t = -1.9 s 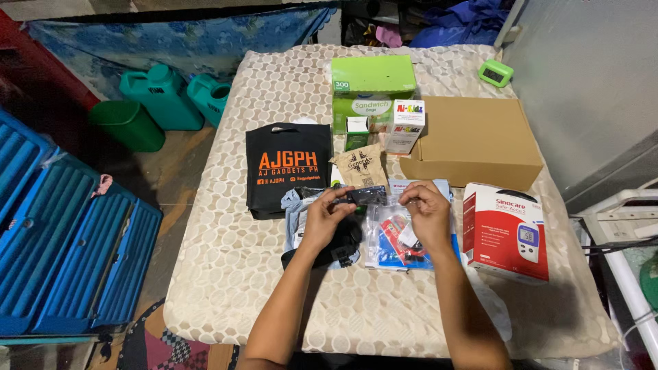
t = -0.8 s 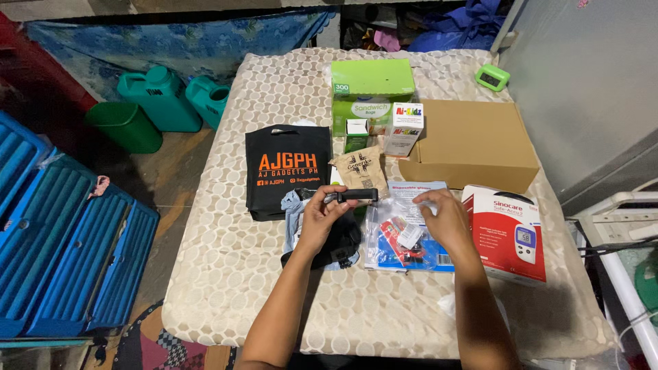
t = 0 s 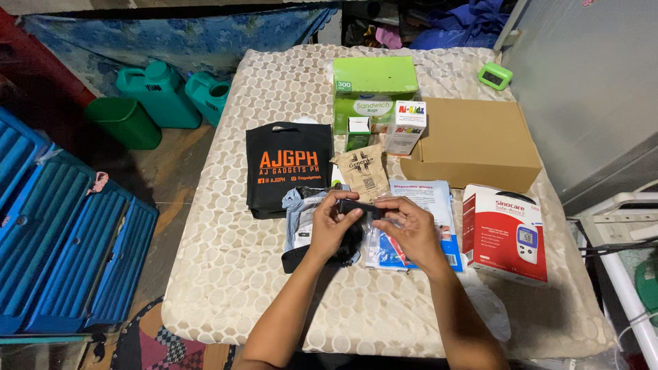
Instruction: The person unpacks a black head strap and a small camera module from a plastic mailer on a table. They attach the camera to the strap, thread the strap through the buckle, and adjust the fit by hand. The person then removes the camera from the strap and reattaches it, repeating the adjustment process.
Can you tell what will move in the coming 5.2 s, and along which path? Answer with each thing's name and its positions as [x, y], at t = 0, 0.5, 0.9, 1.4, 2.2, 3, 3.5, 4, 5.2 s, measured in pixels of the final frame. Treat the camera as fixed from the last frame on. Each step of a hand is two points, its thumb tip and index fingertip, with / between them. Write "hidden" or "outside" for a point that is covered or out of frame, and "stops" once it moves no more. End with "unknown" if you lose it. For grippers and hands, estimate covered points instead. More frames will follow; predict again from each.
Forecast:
black camera module / clamp: [360, 209] [363, 211] [363, 208] [381, 219] [374, 231] [376, 227] [351, 228] [331, 226] [312, 184]
black head strap: [344, 245] [344, 245] [344, 245] [339, 239] [335, 245] [343, 246] [348, 259] [337, 252] [326, 231]
clear plastic bag: [388, 238] [388, 238] [388, 238] [388, 238] [388, 238] [388, 238] [388, 238] [415, 236] [430, 218]
small red card packet: [397, 248] [397, 248] [397, 248] [397, 248] [397, 248] [397, 248] [397, 248] [397, 248] [422, 252]
left hand: [360, 212]/[357, 198] [362, 216]/[359, 205] [358, 210]/[352, 190] [338, 239]/[325, 228] [329, 238]/[328, 212] [344, 242]/[343, 210] [357, 253]/[353, 213] [333, 232]/[330, 216] [299, 180]/[306, 170]
right hand: [376, 225]/[377, 206] [380, 225]/[380, 206] [376, 222]/[375, 201] [394, 222]/[394, 209] [387, 242]/[391, 228] [382, 244]/[387, 222] [368, 232]/[364, 213] [409, 247]/[415, 211] [456, 210]/[456, 191]

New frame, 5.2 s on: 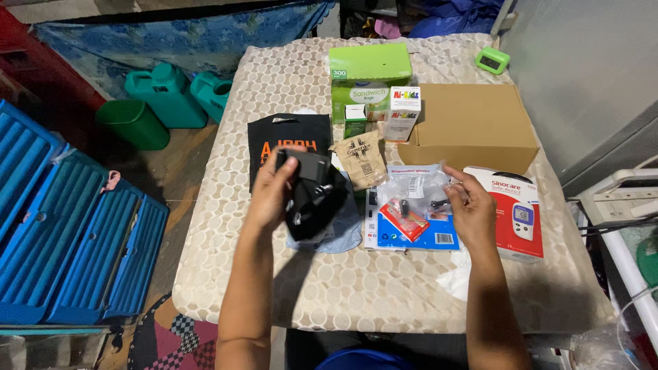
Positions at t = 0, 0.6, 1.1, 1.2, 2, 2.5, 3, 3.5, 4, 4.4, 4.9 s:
black camera module / clamp: [306, 166] [329, 192] [331, 187] [333, 188] [334, 191] [332, 194] [328, 196] [326, 207] [336, 205] [336, 214] [344, 221]
black head strap: [314, 202] [338, 222] [340, 220] [341, 220] [339, 222] [341, 224] [338, 224] [340, 222] [339, 227] [336, 235] [335, 238]
clear plastic bag: [415, 191] [416, 190] [418, 185] [418, 183] [431, 173] stops
black thumb screw: [439, 203] [437, 199] [359, 240] [359, 240] [359, 240] [359, 240] [359, 240] [353, 245] [374, 236] [387, 232] [377, 233]
small red card packet: [404, 220] [403, 219] [398, 217] [398, 238] stops
left hand: [293, 163]/[300, 154] [319, 188]/[325, 181] [314, 186]/[329, 182] [320, 190]/[327, 179] [327, 203]/[323, 188] [318, 197]/[321, 191] [316, 205]/[316, 195] [332, 221]/[327, 202] [331, 222]/[329, 206] [331, 227]/[326, 215] [331, 234]/[331, 225]
right hand: [447, 188]/[446, 170] [444, 182]/[432, 167] [447, 179]/[435, 165] [452, 181]/[440, 167] [370, 210]/[365, 199] [371, 213]/[371, 205] [370, 235]/[362, 230] [355, 252]/[352, 243] [374, 244]/[379, 235] [379, 241]/[383, 226] [375, 240]/[371, 230]

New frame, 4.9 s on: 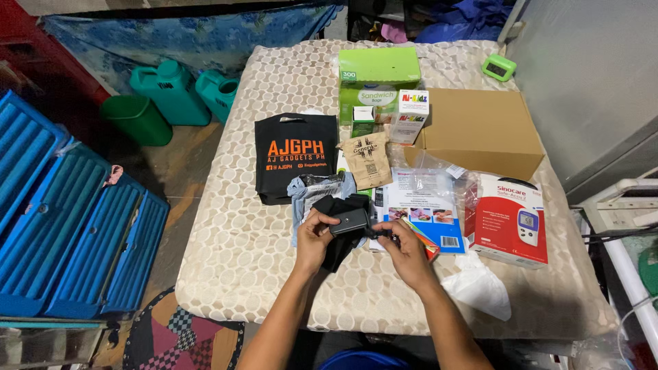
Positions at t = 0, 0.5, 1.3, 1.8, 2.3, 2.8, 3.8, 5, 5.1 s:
black camera module / clamp: [350, 221] [352, 216] [375, 221] [389, 208] [464, 181] [435, 197] [415, 197] [403, 210] [402, 210]
black head strap: [340, 237] [345, 235] [345, 229] [347, 226] [316, 177] [303, 189] [336, 229] stops
black thumb screw: [382, 233] [386, 243] [400, 242] [411, 234] [468, 212] [449, 225] [427, 227] [417, 231] [417, 231]
grey-blue plastic mailer: [317, 194] [317, 194] [317, 194] [317, 194] [317, 194] [317, 194] [318, 202] [267, 196] [265, 197]
left hand: [336, 233]/[337, 224] [343, 232]/[340, 213] [348, 234]/[348, 203] [348, 235]/[337, 189] [316, 193]/[294, 138] [294, 196]/[269, 141] [311, 219]/[285, 206] [273, 211]/[241, 193] [272, 217]/[228, 201]
right hand: [381, 239]/[377, 230] [384, 228]/[381, 218] [389, 218]/[382, 221] [405, 207]/[395, 201] [487, 187]/[479, 187] [456, 198]/[450, 197] [434, 198]/[426, 196] [420, 205]/[412, 210] [420, 205]/[412, 210]

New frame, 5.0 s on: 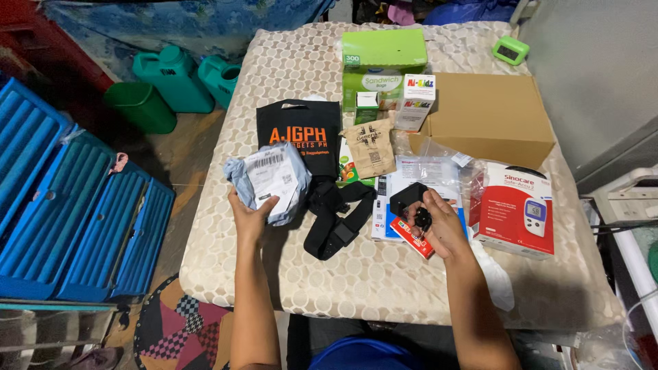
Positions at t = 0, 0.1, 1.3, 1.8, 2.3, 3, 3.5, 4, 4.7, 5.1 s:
black camera module / clamp: [408, 197] [408, 197] [398, 200] [402, 201] [388, 214] [400, 203] [383, 201] [369, 198] [365, 194] [362, 193]
black head strap: [335, 216] [335, 216] [346, 213] [354, 214] [353, 209] [357, 203] [355, 203] [353, 217] stops
black thumb screw: [423, 219] [422, 219] [418, 222] [423, 224] [425, 245] [434, 235] [419, 226] [407, 219] [391, 210] [384, 208]
grey-blue plastic mailer: [269, 183] [267, 184] [265, 197] stops
left hand: [276, 198]/[243, 179] [275, 204]/[230, 188] [342, 217]/[334, 187] [352, 223]/[358, 194] [352, 227]/[367, 202] [361, 219]/[359, 195] [372, 225]/[371, 193] [370, 220]/[362, 191] [348, 200]/[359, 196] [344, 197]/[359, 201]
right hand: [426, 193]/[418, 198] [426, 192]/[418, 197] [418, 196]/[409, 193] [424, 197]/[413, 188] [415, 228]/[404, 216] [416, 224]/[412, 214] [377, 225]/[382, 206] [410, 196]/[398, 199] [398, 213]/[392, 195] [395, 209]/[390, 202]

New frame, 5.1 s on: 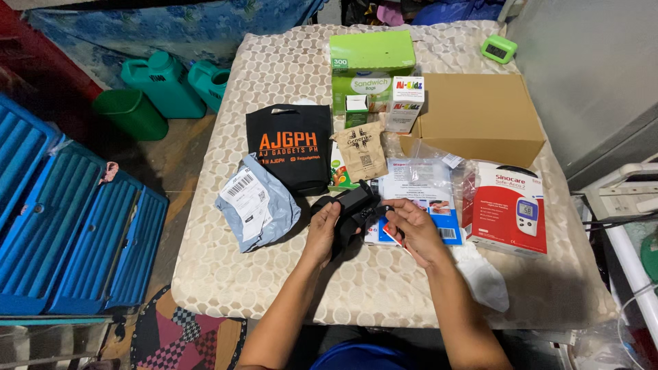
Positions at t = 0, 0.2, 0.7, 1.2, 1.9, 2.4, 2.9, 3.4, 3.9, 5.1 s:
black camera module / clamp: [355, 198] [356, 200] [357, 201] [348, 203] [361, 208] [363, 209] [361, 208] [362, 213] [357, 220] [353, 212]
black head strap: [349, 224] [348, 224] [350, 226] [352, 230] [356, 239] [350, 243] [354, 247] [345, 242] [339, 245] [338, 237]
black thumb screw: [378, 213] [378, 215] [377, 213] [379, 215] [390, 223] [394, 223] stops
left hand: [337, 203]/[353, 206] [337, 203]/[353, 207] [337, 205]/[352, 210] [324, 200]/[349, 202] [342, 207]/[358, 212] [352, 220]/[363, 214] [348, 216]/[362, 228] [351, 217]/[348, 241] [353, 224]/[354, 238] [364, 230]/[363, 215]
right hand: [389, 213]/[384, 206] [390, 211]/[386, 209] [387, 214]/[381, 207] [377, 223]/[374, 206] [363, 222]/[375, 212] [367, 223]/[374, 209] [368, 223]/[373, 211] [370, 224]/[374, 214] [373, 226]/[369, 215] [376, 231]/[366, 208]

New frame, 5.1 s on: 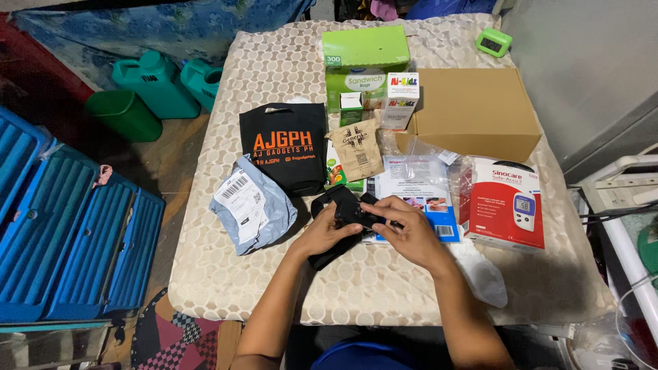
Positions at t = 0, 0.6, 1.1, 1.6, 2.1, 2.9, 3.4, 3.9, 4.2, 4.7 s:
black camera module / clamp: [350, 210] [356, 212] [356, 210] [351, 206] [357, 202] [360, 212] [359, 213] [349, 195] stops
black head strap: [335, 235] [339, 238] [340, 238] [344, 231] [344, 232] [333, 237] [333, 238] [341, 225] stops
black thumb screw: [394, 224] [382, 216] [372, 210] [395, 202] [391, 216] hidden hidden [393, 208] [391, 199] [380, 203]
left hand: [361, 228]/[360, 213] [358, 220]/[363, 216] [355, 218]/[364, 209] [347, 207]/[360, 210] [360, 211]/[360, 209] [351, 234]/[361, 187] [359, 234]/[366, 203] [344, 196]/[348, 190] [334, 189]/[349, 189] [330, 187]/[346, 185]
right hand: [373, 229]/[362, 206] [368, 215]/[361, 196] [368, 219]/[362, 205] [395, 200]/[394, 188] [363, 223]/[372, 200] [376, 216]/[374, 218] [379, 209]/[371, 209] [393, 199]/[379, 189] [394, 210]/[382, 187] [374, 213]/[380, 201]

